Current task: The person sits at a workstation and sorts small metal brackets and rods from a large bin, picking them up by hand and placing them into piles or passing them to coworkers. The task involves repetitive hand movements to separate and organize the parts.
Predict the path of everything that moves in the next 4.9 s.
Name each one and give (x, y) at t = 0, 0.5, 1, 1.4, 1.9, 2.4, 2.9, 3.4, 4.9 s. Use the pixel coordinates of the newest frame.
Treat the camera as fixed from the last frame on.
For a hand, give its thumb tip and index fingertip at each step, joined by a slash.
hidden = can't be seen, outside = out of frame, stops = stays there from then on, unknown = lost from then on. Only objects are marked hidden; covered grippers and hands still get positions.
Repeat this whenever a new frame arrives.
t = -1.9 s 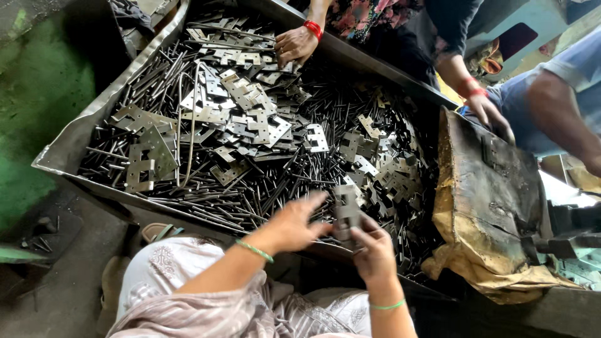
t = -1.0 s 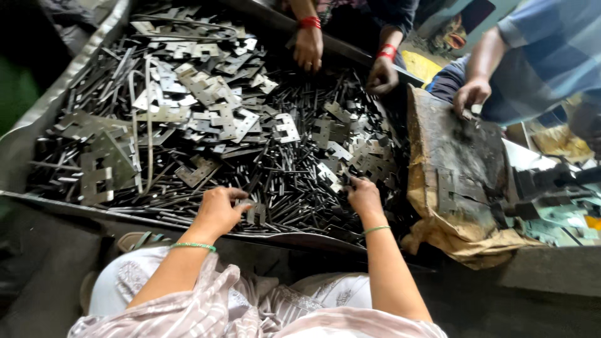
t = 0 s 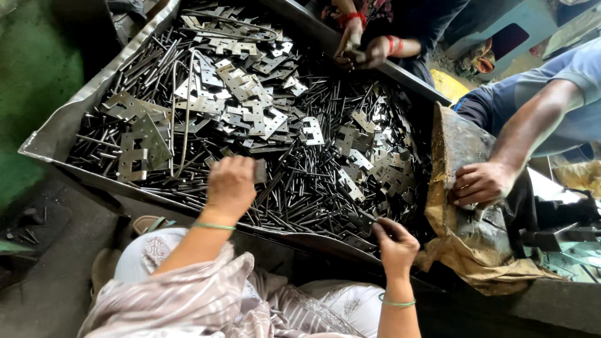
notched steel hinge leaf: (254, 170) (271, 218) (347, 223) (436, 213) (488, 212) (488, 212) (488, 212) hidden hidden
dark steel hinge leaf: (362, 223) (325, 207) (367, 212) (425, 215) (496, 218) (496, 218) hidden hidden hidden
notched steel hinge leaf: (132, 156) (132, 156) (132, 156) (172, 151) (235, 143) (265, 197) (258, 192) (347, 190) (479, 208)
dark steel hinge leaf: hidden hidden hidden hidden hidden hidden (350, 202) (354, 197) (491, 208)
left hand: (246, 174)/(249, 168) (283, 189)/(300, 188) (208, 159)/(173, 135) (194, 155)/(178, 129) (223, 149)/(215, 140) (253, 204)/(253, 205) (272, 173)/(281, 171) (297, 197)/(280, 163) (266, 165)/(264, 148)
right hand: (378, 224)/(382, 218) (326, 227)/(332, 203) (375, 222)/(369, 206) (448, 209)/(459, 201) (441, 192)/(441, 189) (343, 190)/(361, 187) (354, 204)/(359, 191) (363, 198)/(359, 186) (371, 192)/(374, 183)

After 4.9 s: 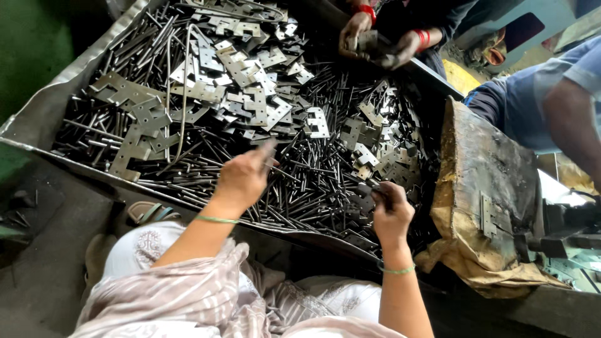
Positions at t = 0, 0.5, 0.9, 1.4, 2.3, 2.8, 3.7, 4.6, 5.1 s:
notched steel hinge leaf: (266, 153) (301, 179) (302, 220) (367, 218) (390, 231) (499, 206) (490, 217) (490, 217) hidden
dark steel hinge leaf: (368, 199) (395, 216) (328, 199) (376, 215) (396, 230) (435, 226) (499, 221) hidden hidden
notched steel hinge leaf: hidden hidden hidden hidden (146, 108) (277, 185) (234, 148) (268, 177) (265, 175)
notched steel hinge leaf: hidden hidden hidden hidden (188, 100) (230, 130) (294, 176) stops
notched steel hinge leaf: hidden hidden hidden hidden (172, 144) (289, 209) stops
left hand: (271, 160)/(269, 142) (288, 180)/(296, 169) (300, 191)/(314, 193) (201, 155)/(152, 118) (165, 108)/(157, 95) (273, 191)/(272, 175) (248, 156)/(254, 141) (254, 177)/(253, 174) (255, 191)/(256, 170)
right hand: (376, 193)/(381, 184) (411, 205)/(410, 202) (326, 213)/(348, 178) (375, 222)/(383, 201) (395, 238)/(400, 218) (483, 217)/(507, 200) (386, 203)/(397, 183) (369, 235)/(372, 225) (392, 228)/(398, 221)

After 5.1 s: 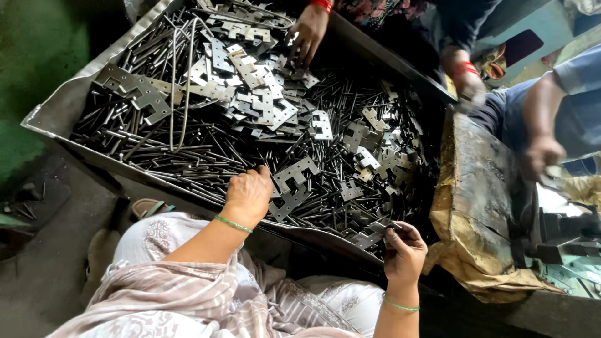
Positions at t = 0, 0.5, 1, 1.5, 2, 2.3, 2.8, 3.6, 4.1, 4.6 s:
notched steel hinge leaf: (269, 174) (265, 171) (262, 168) (352, 205) (475, 219) (484, 220) (484, 220) hidden hidden hidden
dark steel hinge leaf: (383, 230) (372, 235) (371, 226) (363, 207) (481, 222) (500, 228) (500, 228) hidden hidden hidden
notched steel hinge leaf: (296, 174) (296, 174) (296, 174) (296, 174) (301, 184) (300, 172) (296, 179) (291, 194) (468, 207) (488, 226)
dark steel hinge leaf: hidden hidden hidden hidden hidden hidden hidden (320, 197) (476, 209) (501, 230)
left hand: (258, 191)/(260, 170) (256, 190)/(257, 184) (274, 180)/(276, 182) (327, 217)/(326, 202) (286, 202)/(289, 182) (299, 189)/(297, 178) (287, 179)/(282, 175) (293, 178)/(304, 178) (296, 218)/(300, 201) (294, 203)/(302, 197)
right hand: (390, 230)/(396, 223) (386, 223)/(382, 220) (368, 229)/(373, 208) (353, 218)/(358, 197) (457, 216)/(460, 201) (351, 218)/(339, 185) (356, 204)/(356, 188) (323, 218)/(329, 199) (462, 216)/(472, 206) (397, 181)/(395, 168)

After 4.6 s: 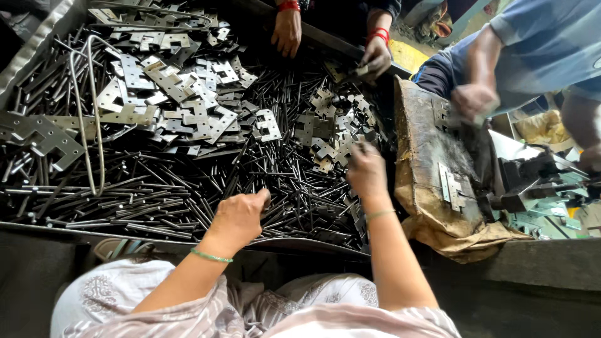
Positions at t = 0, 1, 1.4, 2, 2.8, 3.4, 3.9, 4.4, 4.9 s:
notched steel hinge leaf: hidden (241, 193) (240, 224) (329, 209) (361, 213) (426, 204) (553, 249) stops
dark steel hinge leaf: (358, 147) (328, 202) (296, 199) (342, 202) (357, 203) (410, 193) (454, 185) hidden hidden
notched steel hinge leaf: hidden hidden hidden hidden (250, 200) (242, 217) stops
long U-bent metal rod: (86, 117) (86, 117) (86, 117) (86, 117) (86, 117) (86, 117) (110, 99) (96, 100) (154, 143)
left hand: (255, 210)/(262, 202) (243, 194)/(241, 186) (260, 192)/(270, 186) (225, 160)/(213, 111) (235, 210)/(246, 191) (205, 191)/(185, 169) (137, 146)/(133, 148) (153, 156)/(128, 148) (230, 194)/(189, 172)
right hand: (358, 161)/(354, 148) (345, 197)/(351, 182) (299, 216)/(307, 182) (343, 215)/(347, 194) (362, 214)/(364, 196) (407, 191)/(411, 179) (323, 214)/(327, 200) (314, 211)/(322, 194) (295, 202)/(303, 187)

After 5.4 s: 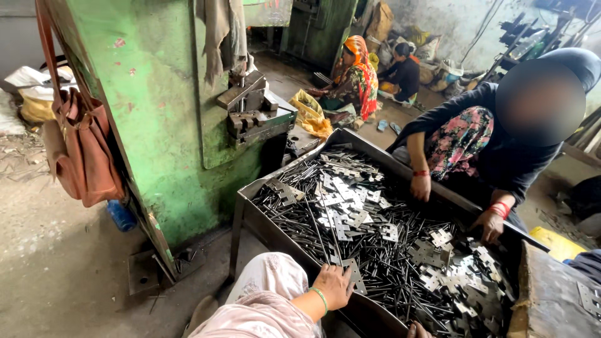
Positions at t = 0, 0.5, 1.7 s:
left hand: (352, 285)/(346, 272) (355, 285)/(345, 284) (353, 291)/(344, 287)
right hand: (400, 304)/(407, 298) (417, 314)/(421, 310) (418, 331)/(421, 327)

